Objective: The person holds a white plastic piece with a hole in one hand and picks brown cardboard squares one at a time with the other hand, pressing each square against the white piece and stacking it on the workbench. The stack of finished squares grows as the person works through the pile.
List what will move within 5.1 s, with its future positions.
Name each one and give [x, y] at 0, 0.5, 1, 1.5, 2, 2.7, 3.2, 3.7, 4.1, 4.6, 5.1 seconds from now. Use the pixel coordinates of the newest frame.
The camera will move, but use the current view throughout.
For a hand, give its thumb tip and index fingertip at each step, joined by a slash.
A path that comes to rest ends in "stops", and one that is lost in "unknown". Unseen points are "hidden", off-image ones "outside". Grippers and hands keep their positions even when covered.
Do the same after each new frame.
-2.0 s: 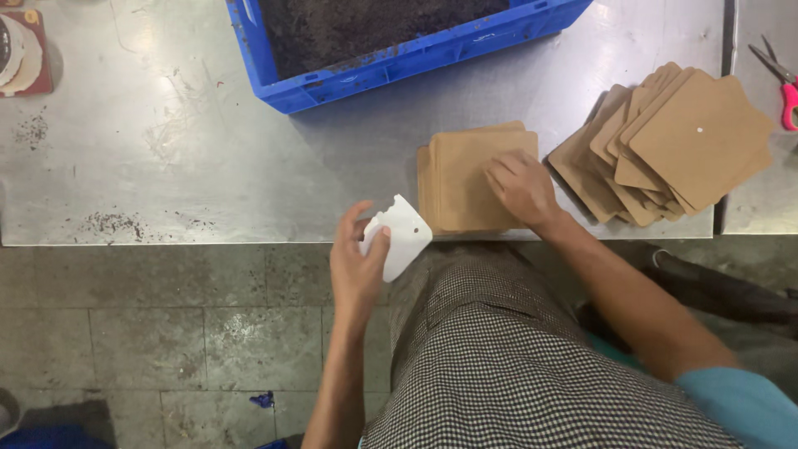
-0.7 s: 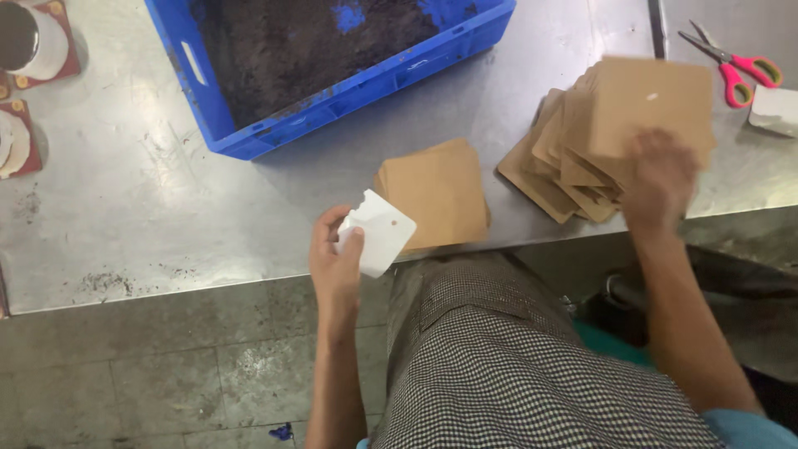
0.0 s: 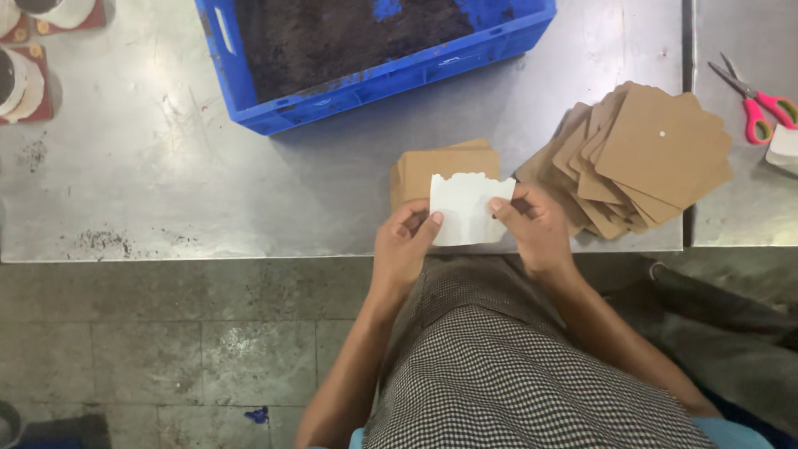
white sheet with a hole: [470, 210] [432, 211] [420, 224] [375, 241] [384, 241] [398, 222] [452, 219] [418, 224] [404, 230] [345, 237] [353, 237]
brown cardboard square: [451, 185] [451, 185] [451, 185] [451, 185] [451, 185] [669, 123] [663, 142] stops
left hand: [441, 213]/[439, 198] [424, 223]/[426, 204] [415, 230]/[417, 215] [344, 239]/[350, 228] [354, 239]/[359, 230] [371, 218]/[371, 206] [426, 216]/[418, 193] [412, 232]/[399, 197] [399, 237]/[387, 203] [326, 243]/[309, 219] [336, 244]/[319, 220]
right hand: [494, 201]/[490, 196] [433, 214]/[431, 200] [427, 225]/[427, 214] [455, 194]/[455, 185] [457, 235]/[460, 192] [675, 171]/[674, 156] [494, 229]/[498, 220] [424, 230]/[421, 218] [417, 231]/[415, 219] [457, 190]/[461, 185] [467, 202]/[452, 183]

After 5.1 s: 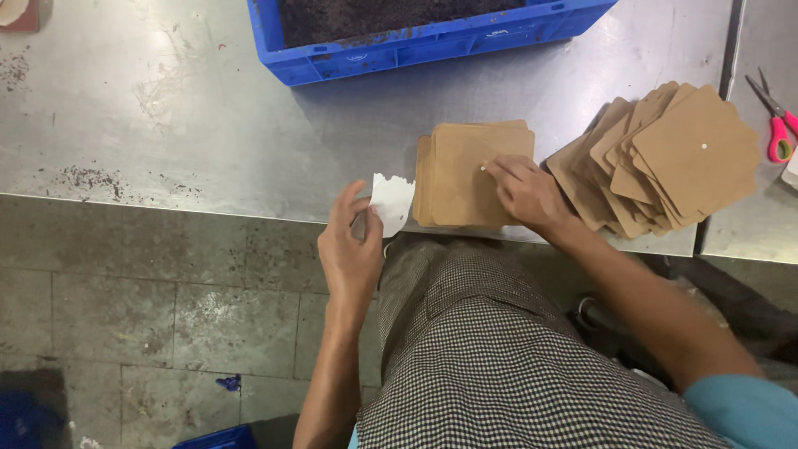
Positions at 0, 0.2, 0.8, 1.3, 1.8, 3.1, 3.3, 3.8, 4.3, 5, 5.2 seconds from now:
white sheet with a hole: [391, 203] [396, 204] [410, 200] [420, 197] [432, 184] [484, 176] [469, 187] [447, 191] [431, 208] [422, 205] [428, 202]
brown cardboard square: [481, 172] [481, 172] [480, 177] [484, 174] [483, 174] [711, 150] stops
brown cardboard square: hidden hidden hidden hidden hidden [487, 165] [487, 165] [487, 165] [487, 165] [488, 174] [500, 181]
left hand: [372, 209]/[358, 181] [374, 210]/[360, 183] [387, 205]/[384, 180] [392, 197]/[395, 182] [407, 179]/[407, 165] [474, 190]/[471, 154] [462, 195]/[456, 161] [444, 202]/[441, 169] [408, 204]/[400, 174] [395, 202]/[391, 179] [401, 197]/[399, 179]
right hand: [500, 184]/[488, 162] [498, 193]/[483, 171] [494, 198]/[484, 175] [502, 225]/[490, 190] [517, 229]/[502, 206] [495, 189]/[497, 174] [480, 191]/[479, 176] [467, 189]/[466, 180] [491, 169]/[494, 161] [488, 209]/[487, 179] [493, 235]/[483, 193]

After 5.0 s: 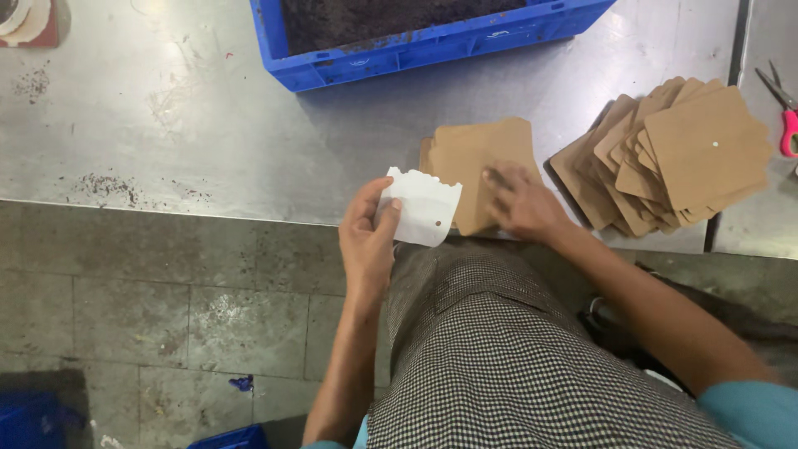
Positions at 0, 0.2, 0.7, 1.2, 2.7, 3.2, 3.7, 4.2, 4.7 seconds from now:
white sheet with a hole: [421, 207] [428, 204] [448, 199] [503, 202] [415, 215] [420, 211] [439, 196] [477, 192] [475, 190]
brown cardboard square: [489, 175] [501, 182] [735, 130] [705, 146] [705, 146] [705, 146] [705, 146] hidden hidden
brown cardboard square: hidden hidden [486, 169] [486, 169] [486, 169] [481, 174] [526, 174] [706, 143] [706, 143]
left hand: [395, 204]/[390, 181] [400, 200]/[399, 182] [433, 194]/[423, 175] [487, 196]/[480, 169] [397, 215]/[385, 191] [403, 211]/[399, 192] [422, 194]/[418, 177] [461, 192]/[452, 169] [478, 197]/[472, 166]
right hand: [491, 210]/[489, 179] [496, 236]/[485, 194] [729, 179]/[732, 155] [561, 207]/[570, 198] [492, 169]/[492, 160] [490, 214]/[489, 175] [563, 209]/[547, 191] [665, 203]/[677, 190] [493, 198]/[495, 185]

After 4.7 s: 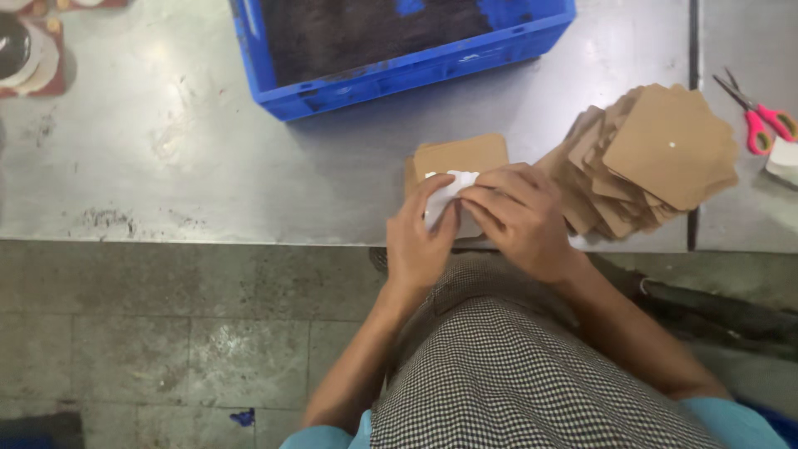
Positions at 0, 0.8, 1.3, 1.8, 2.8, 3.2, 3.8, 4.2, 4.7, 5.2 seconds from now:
white sheet with a hole: [449, 197] [372, 217] [378, 212] [395, 205] [501, 185] [441, 192] [349, 187] [347, 180] [357, 183] [359, 179]
brown cardboard square: [463, 176] [463, 176] [463, 176] [478, 186] [663, 151] [663, 151] [663, 151] [663, 151] [663, 151] hidden
brown cardboard square: hidden hidden hidden hidden [460, 179] [460, 179] [460, 179] [460, 179] [469, 193] [661, 148]
left hand: [454, 204]/[445, 176] [361, 220]/[350, 197] [366, 215]/[359, 194] [386, 206]/[377, 189] [490, 195]/[481, 171] [445, 198]/[442, 172] [337, 186]/[329, 165] [338, 176]/[332, 158] [348, 185]/[352, 175] [349, 183]/[347, 177]
right hand: [465, 203]/[465, 190] [470, 183]/[471, 177] [466, 220]/[468, 185] [499, 237]/[477, 211] [525, 195]/[530, 182] [459, 200]/[463, 187] [470, 188]/[468, 181] [476, 199]/[470, 188] [463, 251]/[458, 197] [564, 201]/[545, 187]

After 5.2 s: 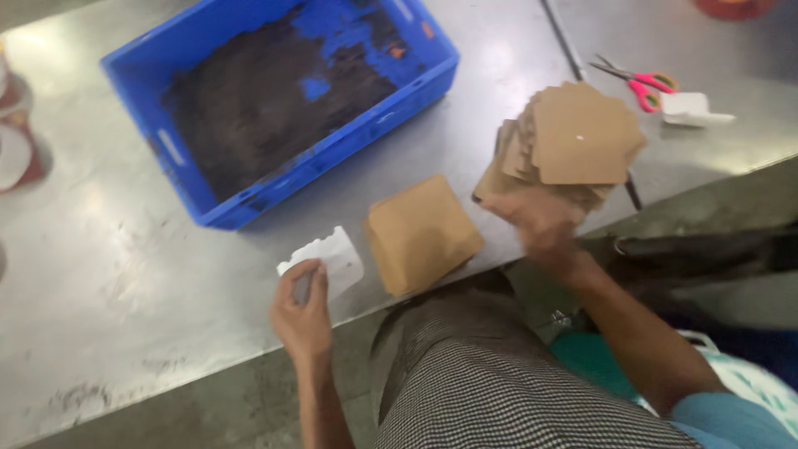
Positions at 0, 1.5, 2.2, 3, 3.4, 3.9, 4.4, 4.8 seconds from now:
white sheet with a hole: [327, 262] [385, 267] [346, 286] [356, 276] [365, 262] [376, 260] [395, 269] [386, 276]
brown cardboard square: [425, 232] [425, 232] [425, 232] [430, 233] [430, 236] [613, 118] [577, 141] [577, 141]
left hand: [318, 269]/[315, 264] [391, 278]/[384, 258] [345, 293]/[338, 279] [354, 283]/[348, 267] [363, 273]/[353, 259] [373, 264]/[345, 250] [392, 274]/[362, 260] [400, 281]/[367, 267]
right hand: [518, 212]/[497, 206] [407, 269]/[402, 258] [438, 233]/[430, 226] [454, 285]/[427, 253] [447, 286]/[427, 261] [590, 162]/[587, 145] [493, 216]/[489, 208] [413, 274]/[411, 264]

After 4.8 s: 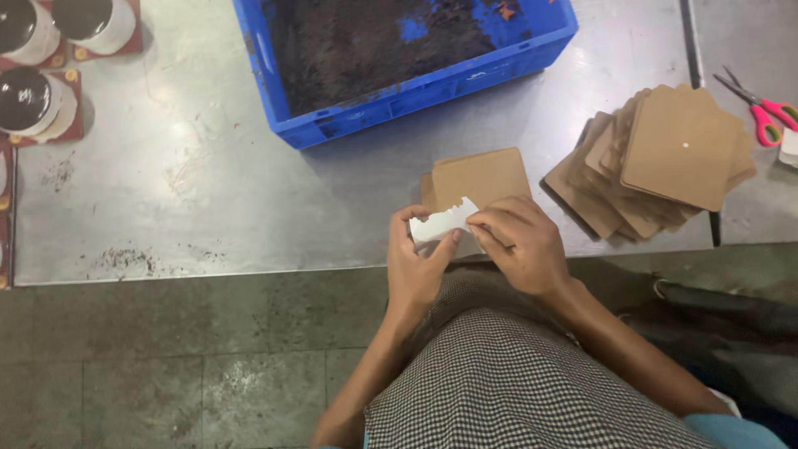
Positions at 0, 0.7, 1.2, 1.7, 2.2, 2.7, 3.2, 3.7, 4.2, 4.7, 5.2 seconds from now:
white sheet with a hole: [444, 224] [439, 230] [442, 228] [441, 229] [444, 227] [379, 222] [394, 217] [405, 214] [413, 207] [414, 213] [444, 210]
brown cardboard square: [481, 196] [481, 196] [481, 196] [481, 196] [481, 196] [481, 196] [481, 196] [488, 206] [476, 203] [525, 177] [687, 149]
left hand: [456, 233]/[426, 212] [445, 238]/[425, 221] [446, 235]/[426, 218] [447, 235]/[431, 224] [444, 233]/[426, 220] [373, 221]/[355, 215] [388, 216]/[369, 208] [401, 213]/[385, 203] [409, 204]/[392, 194] [405, 214]/[393, 203] [432, 210]/[422, 199]
right hand: [473, 229]/[474, 218] [466, 229]/[468, 219] [470, 229]/[470, 218] [469, 229]/[473, 217] [486, 208]/[482, 205] [487, 201]/[485, 193] [490, 245]/[486, 202] [524, 255]/[499, 235] [494, 259]/[484, 225] [564, 195]/[555, 184] [644, 202]/[655, 182]

